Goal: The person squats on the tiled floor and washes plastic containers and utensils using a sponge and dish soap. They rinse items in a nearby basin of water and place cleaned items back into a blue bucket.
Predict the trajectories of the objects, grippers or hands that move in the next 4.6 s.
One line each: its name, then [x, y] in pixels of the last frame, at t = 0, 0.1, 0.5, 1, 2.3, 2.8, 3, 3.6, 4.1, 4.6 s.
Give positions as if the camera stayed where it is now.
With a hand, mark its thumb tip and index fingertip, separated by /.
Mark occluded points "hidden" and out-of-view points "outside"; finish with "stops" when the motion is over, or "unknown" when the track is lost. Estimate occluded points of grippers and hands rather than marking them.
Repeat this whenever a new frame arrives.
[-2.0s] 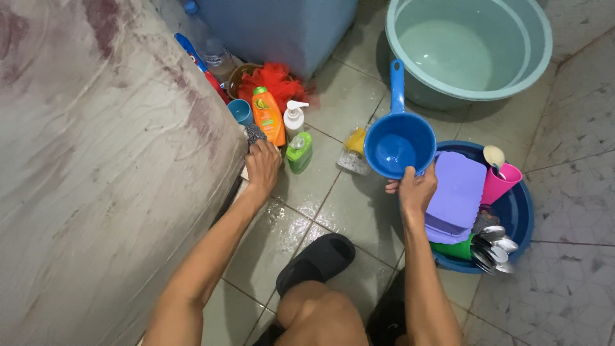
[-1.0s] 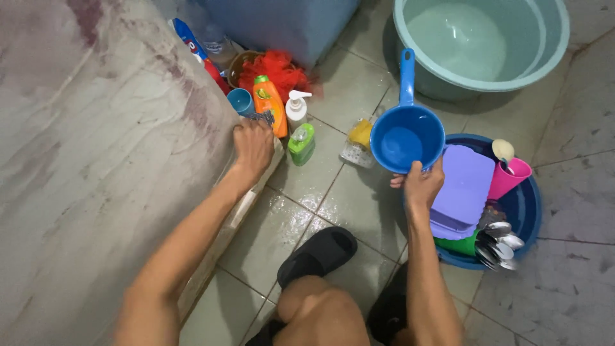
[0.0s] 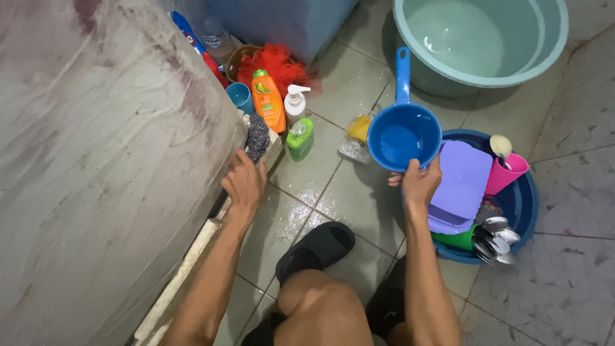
blue plastic water dipper: [405, 136] [404, 135] [420, 132] [441, 123] [433, 121] [433, 123] [436, 125] [430, 116] [434, 113] [446, 114]
yellow sponge: [358, 128] [358, 128] [358, 128] [379, 131] [366, 126] hidden hidden hidden hidden [374, 117]
left hand: [264, 165]/[241, 155] [274, 164]/[257, 154] [320, 168]/[317, 163] [362, 141]/[374, 124] [360, 147]/[360, 144] [361, 139]/[365, 138] [357, 149]/[360, 144] [353, 156]/[356, 153] [358, 141]/[361, 142] [367, 132]/[354, 102]
right hand: [414, 163]/[423, 147] [414, 161]/[422, 146] [429, 159]/[435, 146] [450, 150]/[455, 137] [444, 143]/[450, 130] [444, 145]/[450, 133] [448, 148]/[457, 131] [442, 139]/[454, 124] [446, 134]/[459, 121] [454, 139]/[461, 125]

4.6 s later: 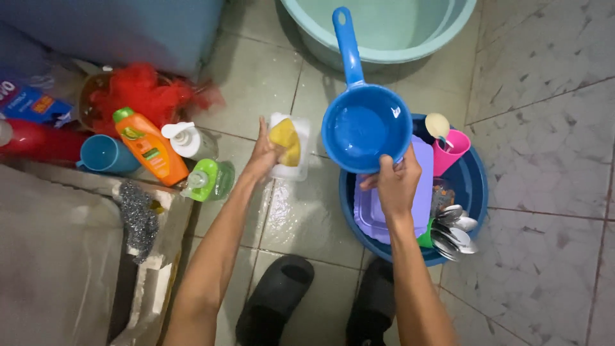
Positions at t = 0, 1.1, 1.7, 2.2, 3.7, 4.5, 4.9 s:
blue plastic water dipper: [366, 127] [381, 133] [387, 131] [364, 129] [344, 92] [384, 92] [388, 100]
yellow sponge: [285, 141] [247, 163] [265, 127] [251, 162] [264, 160] [257, 155] [267, 151]
clear plastic container: [290, 152] [289, 137] [299, 95] [291, 136] [295, 144] [297, 135] [293, 136]
left hand: [286, 153]/[261, 118] [282, 162]/[284, 165] [277, 99]/[276, 96] [285, 163]/[286, 162] [305, 157]/[304, 144] [293, 161]/[299, 160] [281, 137]/[280, 125]
right hand: [384, 159]/[387, 137] [397, 166]/[407, 140] [402, 166]/[409, 142] [385, 159]/[400, 126] [362, 134]/[354, 104] [400, 140]/[412, 103] [405, 146]/[425, 110]

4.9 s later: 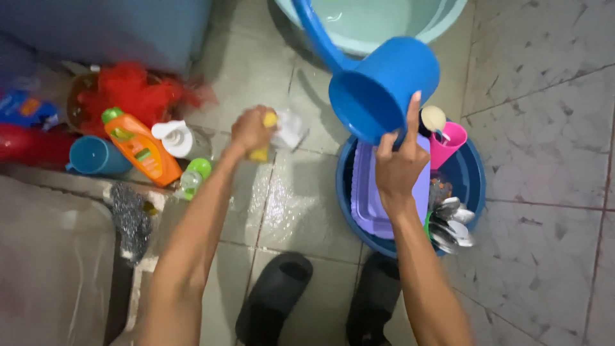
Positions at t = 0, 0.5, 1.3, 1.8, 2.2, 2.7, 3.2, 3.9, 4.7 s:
blue plastic water dipper: [382, 88] [395, 94] [423, 26] [395, 12] outside outside outside [395, 2] outside
yellow sponge: [261, 144] [253, 141] [244, 176] [223, 130] [219, 94] [210, 78] [241, 66] [213, 71] [185, 45]
clear plastic container: [287, 129] [294, 102] [276, 137] [269, 75] [268, 48] [266, 53] [264, 32] [254, 9] outside
left hand: [276, 129]/[274, 117] [265, 112]/[263, 109] [272, 176]/[280, 164] [263, 120]/[266, 121] [266, 84]/[266, 81] [251, 75]/[258, 58] [254, 31]/[246, 35] [259, 63]/[263, 62] [238, 37]/[243, 24]
right hand: [400, 136]/[420, 98] [410, 136]/[439, 103] [438, 58]/[469, 14] [399, 17]/outside outside outside outside outside/[441, 7] outside

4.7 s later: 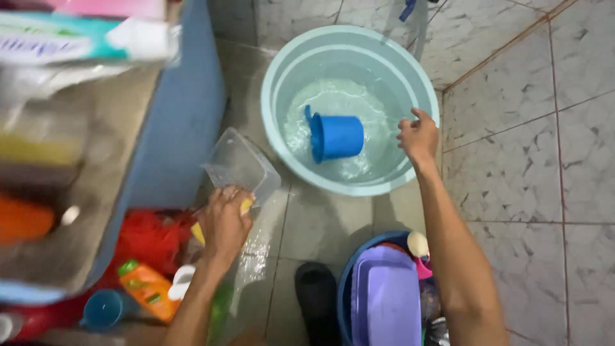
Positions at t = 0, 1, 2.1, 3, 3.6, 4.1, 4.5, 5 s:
yellow sponge: [201, 231] [322, 69] [327, 69] [326, 67] [312, 71] [278, 121] [259, 225] [235, 345]
clear plastic container: [242, 168] [368, 51] [373, 55] [371, 56] [362, 58] [331, 90] [322, 178] [298, 279]
left hand: [247, 212]/[251, 203] [356, 69]/[358, 79] [363, 74]/[362, 81] [359, 76]/[360, 81] [348, 77]/[347, 90] [327, 121]/[323, 133] [319, 231]/[318, 234] [294, 344]/[297, 340]
right hand: [406, 120]/[414, 110] [434, 6]/[427, 8] [428, 23]/[429, 22] [431, 25]/[431, 30] [434, 7]/[439, 32] [362, 89]/[358, 113] [350, 208]/[350, 205] outside

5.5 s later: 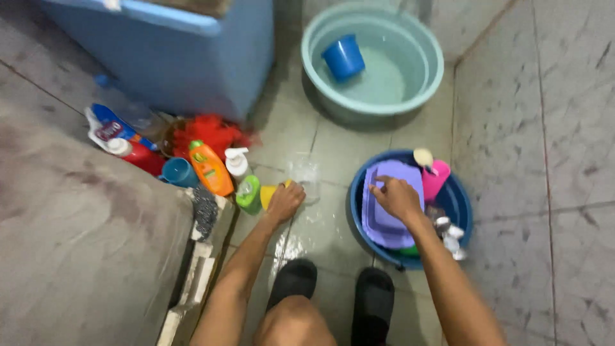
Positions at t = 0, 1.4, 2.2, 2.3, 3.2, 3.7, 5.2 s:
yellow sponge: [269, 196] [316, 181] [334, 182] [337, 182] [348, 196] [348, 194] [343, 197]
clear plastic container: [302, 177] [299, 189] stops
green dish soap bottle: [248, 193] [248, 193] [262, 178] [272, 173] [248, 185] [254, 179] [247, 166]
left hand: [300, 197]/[301, 197] [258, 214]/[236, 208] [269, 194]/[252, 182] [271, 191]/[260, 177] [280, 180]/[277, 181] [281, 182]/[278, 183] [276, 175]/[275, 175]
right hand: [373, 187]/[376, 180] [314, 190]/[324, 183] [330, 193]/[339, 188] [333, 192]/[342, 187] [345, 206]/[352, 200] stops

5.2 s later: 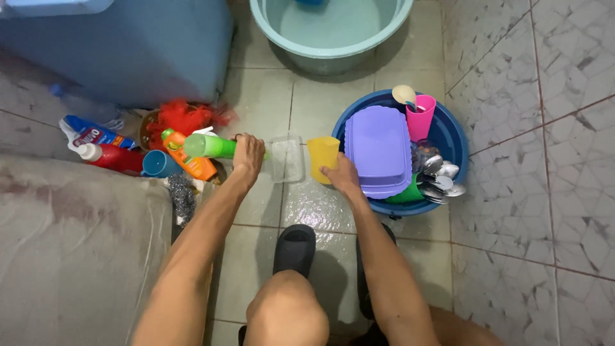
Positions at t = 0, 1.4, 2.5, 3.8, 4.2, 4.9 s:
green dish soap bottle: [216, 147] [223, 133] [221, 151] [259, 166] [243, 161] [234, 170]
left hand: [252, 150]/[251, 150] [257, 135]/[258, 138] [257, 150]/[257, 151] [254, 181]/[251, 165] [247, 174]/[233, 163] [251, 189]/[244, 189]

